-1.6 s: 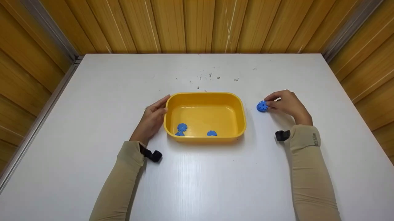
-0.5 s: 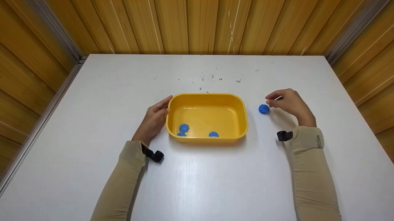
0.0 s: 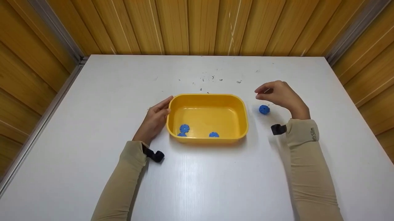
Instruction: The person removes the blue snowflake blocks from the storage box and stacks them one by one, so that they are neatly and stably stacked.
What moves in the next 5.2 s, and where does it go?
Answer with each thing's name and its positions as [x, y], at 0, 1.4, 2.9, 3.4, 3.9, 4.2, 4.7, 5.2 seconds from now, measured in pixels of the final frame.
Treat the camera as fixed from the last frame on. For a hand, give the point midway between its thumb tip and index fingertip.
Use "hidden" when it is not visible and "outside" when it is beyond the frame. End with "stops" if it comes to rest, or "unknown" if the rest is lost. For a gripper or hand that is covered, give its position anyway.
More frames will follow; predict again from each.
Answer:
blue snowflake block: [185, 128] [185, 128] [185, 127] [187, 123] [194, 121] [197, 117] [207, 110] [219, 105]
right hand: [259, 97] [201, 112] [190, 128] [191, 124] [197, 121] [201, 117] [211, 111] [224, 105]

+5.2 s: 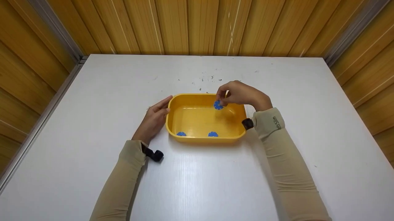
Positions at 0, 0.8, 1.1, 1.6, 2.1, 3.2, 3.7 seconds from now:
blue snowflake block: [219, 105] [238, 103] [245, 103] [257, 105] [263, 107] stops
right hand: [224, 105] [244, 103] [251, 103] [262, 104] [268, 106] [270, 106] [260, 99]

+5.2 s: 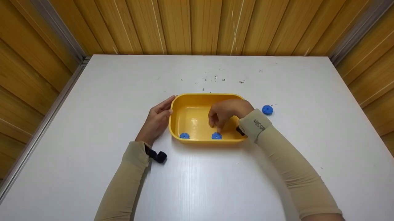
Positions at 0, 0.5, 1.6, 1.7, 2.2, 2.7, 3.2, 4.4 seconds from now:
blue snowflake block: [217, 136] [216, 135] [211, 126] [210, 125] [211, 123] [214, 115] [224, 107] [262, 103]
right hand: [218, 131] [217, 131] [214, 128] [213, 126] [215, 122] [218, 115] [229, 107] [268, 102]

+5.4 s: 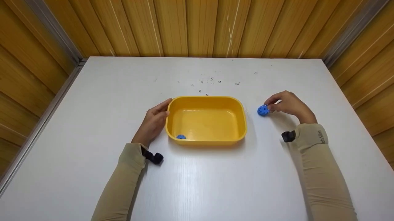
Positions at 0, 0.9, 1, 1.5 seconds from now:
right hand: [270, 108] [264, 104] [261, 103] [243, 101]

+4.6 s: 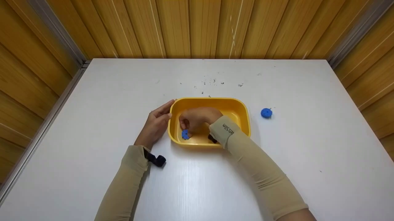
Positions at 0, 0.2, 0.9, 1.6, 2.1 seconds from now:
blue snowflake block: [185, 134] [185, 133] [188, 129] [198, 119] [211, 113]
right hand: [190, 135] [190, 133] [193, 127] [202, 119] [215, 114]

